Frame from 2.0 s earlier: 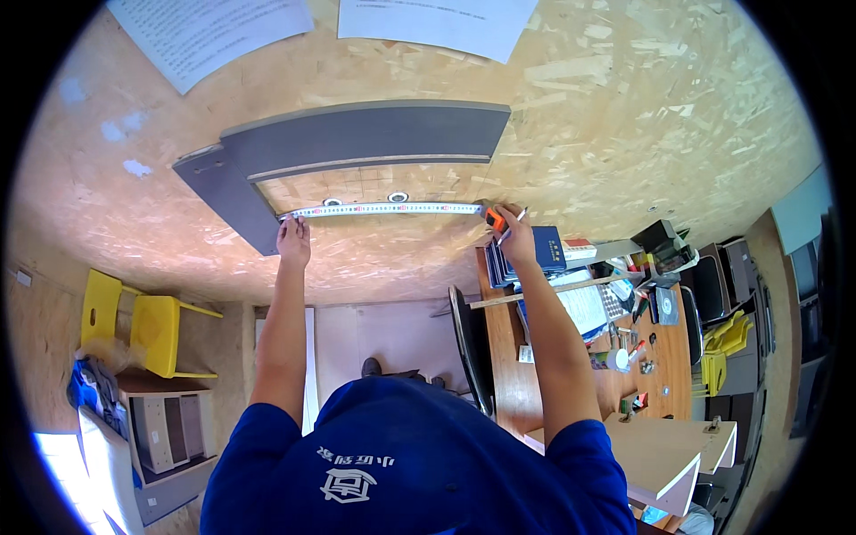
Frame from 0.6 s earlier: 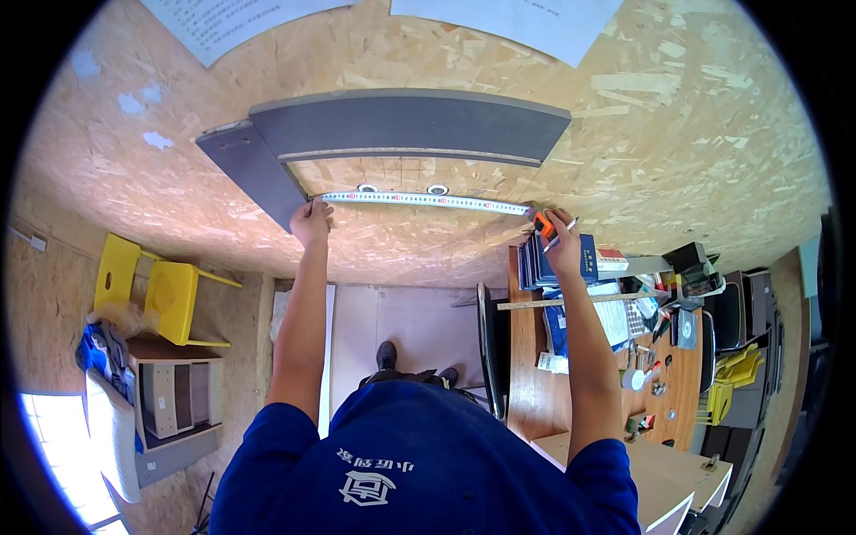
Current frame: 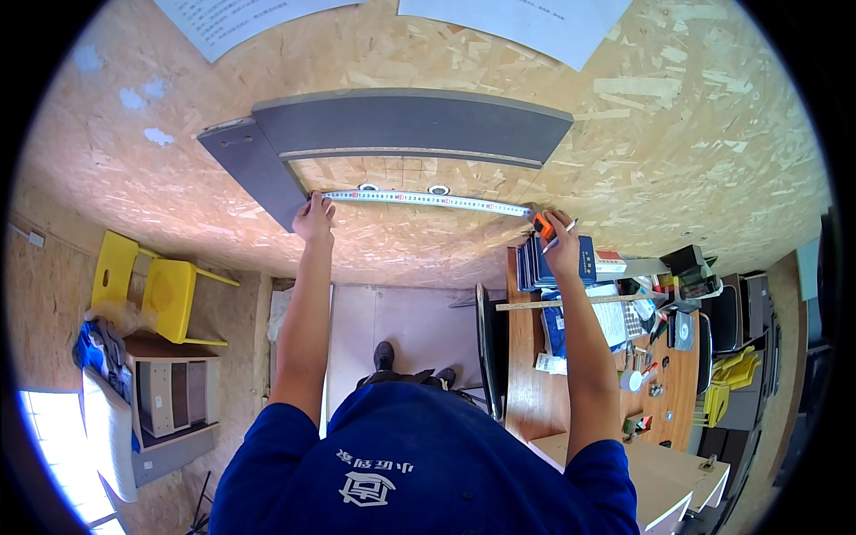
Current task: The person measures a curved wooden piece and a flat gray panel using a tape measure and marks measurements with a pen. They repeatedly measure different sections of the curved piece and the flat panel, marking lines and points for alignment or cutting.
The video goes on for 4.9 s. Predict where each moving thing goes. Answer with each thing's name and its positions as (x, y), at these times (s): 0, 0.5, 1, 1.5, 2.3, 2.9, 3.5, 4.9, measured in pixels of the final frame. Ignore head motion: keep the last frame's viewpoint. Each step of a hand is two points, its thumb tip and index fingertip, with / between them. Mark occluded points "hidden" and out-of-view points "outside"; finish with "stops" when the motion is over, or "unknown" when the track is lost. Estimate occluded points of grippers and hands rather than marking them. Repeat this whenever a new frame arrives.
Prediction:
left hand: (316, 192)/(318, 196) (306, 191)/(307, 196) (302, 192)/(304, 196) (300, 194)/(301, 198) (295, 187)/(297, 192) (294, 183)/(298, 188) stops

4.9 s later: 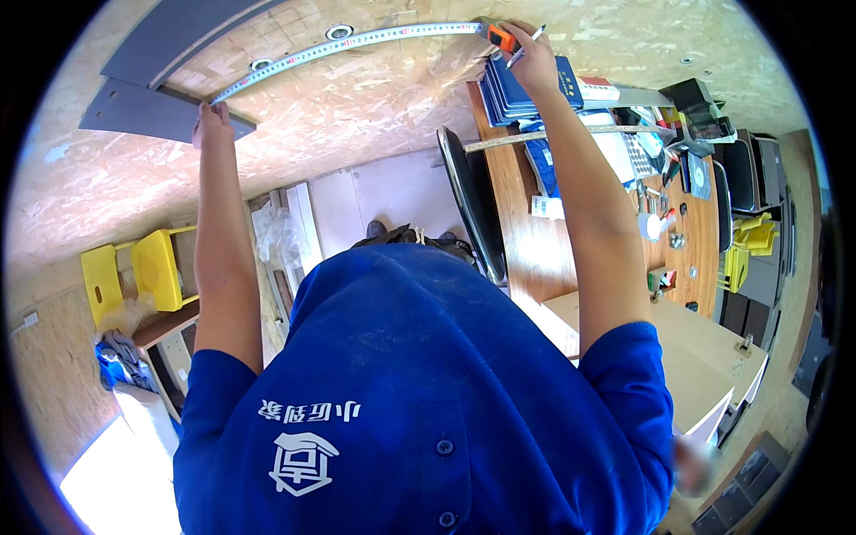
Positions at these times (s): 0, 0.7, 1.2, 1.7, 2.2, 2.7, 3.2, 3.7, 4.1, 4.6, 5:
orange and olive tape measure: (500, 37) (501, 39) (506, 40) (509, 38) (514, 39) (509, 39) (510, 41) (449, 135) (450, 359) (478, 456) (496, 466)
white pen: (526, 47) (526, 49) (534, 51) (538, 48) (542, 51) (536, 51) (536, 53) (504, 158) (462, 382) (477, 470) (495, 480)
left hand: (205, 102)/(208, 106) (205, 103)/(210, 108) (209, 102)/(212, 108) (209, 101)/(212, 106) (214, 99)/(216, 105) (209, 105)/(212, 110) (208, 106)/(212, 109) (182, 138)/(192, 130) (321, 158)/(328, 160) (493, 312)/(487, 310) (524, 342)/(518, 336)
right hand: (503, 49)/(503, 24) (507, 50)/(506, 25) (512, 51)/(509, 26) (516, 50)/(513, 24) (520, 52)/(517, 26) (517, 53)/(514, 26) (518, 52)/(513, 27) (473, 167)/(484, 143) (442, 374)/(459, 361) (470, 463)/(484, 459) (491, 473)/(501, 471)

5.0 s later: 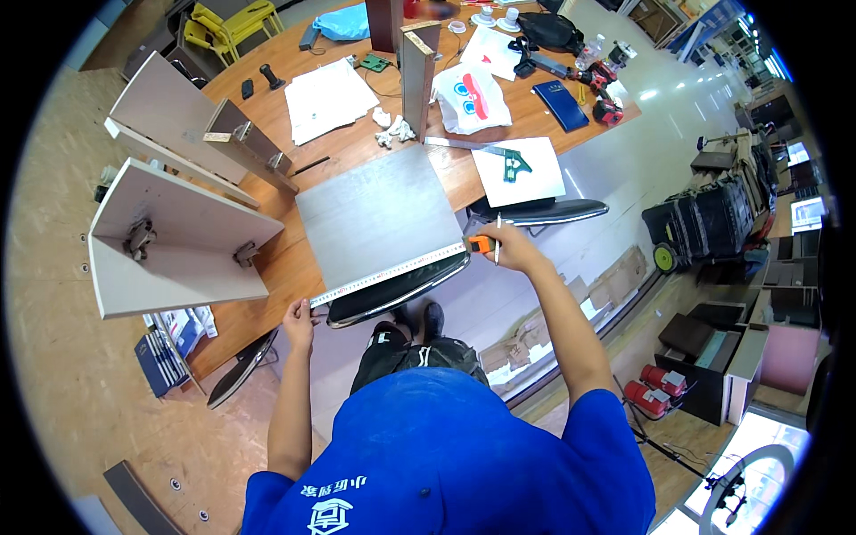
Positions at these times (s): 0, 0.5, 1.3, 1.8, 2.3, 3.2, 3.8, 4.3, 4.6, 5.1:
orange and olive tape measure: (480, 243) (470, 229) (460, 205) (459, 200) (461, 192) (449, 196) (468, 185) stops
white pen: (498, 239) (483, 223) (473, 196) (475, 187) (478, 203) (459, 200) (478, 196) stops
left hand: (303, 298)/(308, 301) (316, 282)/(320, 284) (311, 270)/(314, 275) (304, 266)/(305, 269) (305, 264)/(304, 267) (309, 259)/(305, 262) (314, 260)/(303, 262) (312, 259)/(302, 260) stops
right hand: (486, 252)/(479, 239) (474, 233)/(465, 220) (467, 207)/(456, 191) (467, 201)/(455, 180) (468, 209)/(475, 173) (435, 209)/(460, 174) (458, 198)/(481, 170) stops

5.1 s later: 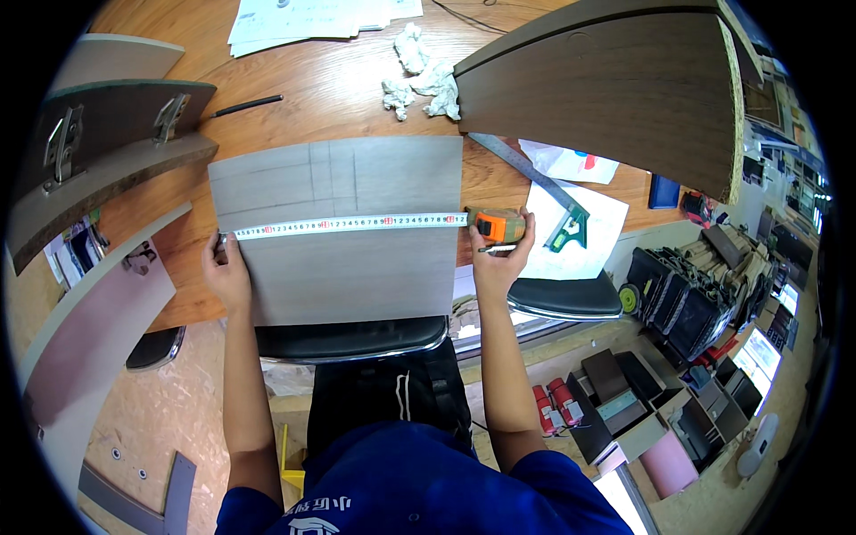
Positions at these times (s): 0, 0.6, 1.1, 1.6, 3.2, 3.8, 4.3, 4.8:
white pen: (498, 249) (497, 247) (490, 246) (493, 248) (427, 248) (448, 231) (449, 223) (450, 217)
right hand: (473, 231)/(529, 212) (470, 230)/(527, 211) (462, 229)/(522, 209) (463, 233)/(528, 209) (416, 239)/(420, 226) (429, 225)/(431, 216) (429, 219)/(430, 212) (430, 214)/(431, 209)

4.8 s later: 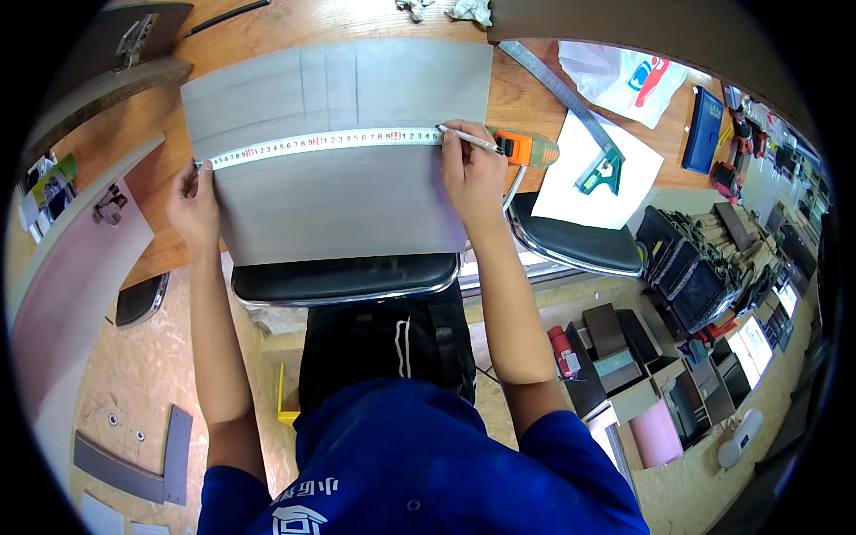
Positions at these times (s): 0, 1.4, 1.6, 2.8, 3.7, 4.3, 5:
orange and olive tape measure: (526, 150) (533, 143) (532, 142) (510, 148) (385, 282) (311, 307) (377, 350)
white pen: (471, 139) (471, 128) (472, 127) (559, 188) (421, 301) (346, 318) (436, 299)
left hand: (206, 164)/(193, 161) (205, 162)/(193, 159) (204, 162)/(192, 160) (210, 159)/(199, 157) (247, 257)/(245, 250) (269, 290)/(299, 258) (378, 383)/(381, 313)
right hand: (446, 134)/(448, 129) (447, 128)/(447, 129) (447, 130)/(447, 129) (532, 169)/(544, 154) (394, 320)/(404, 298) (314, 343)/(318, 319) (402, 330)/(404, 296)

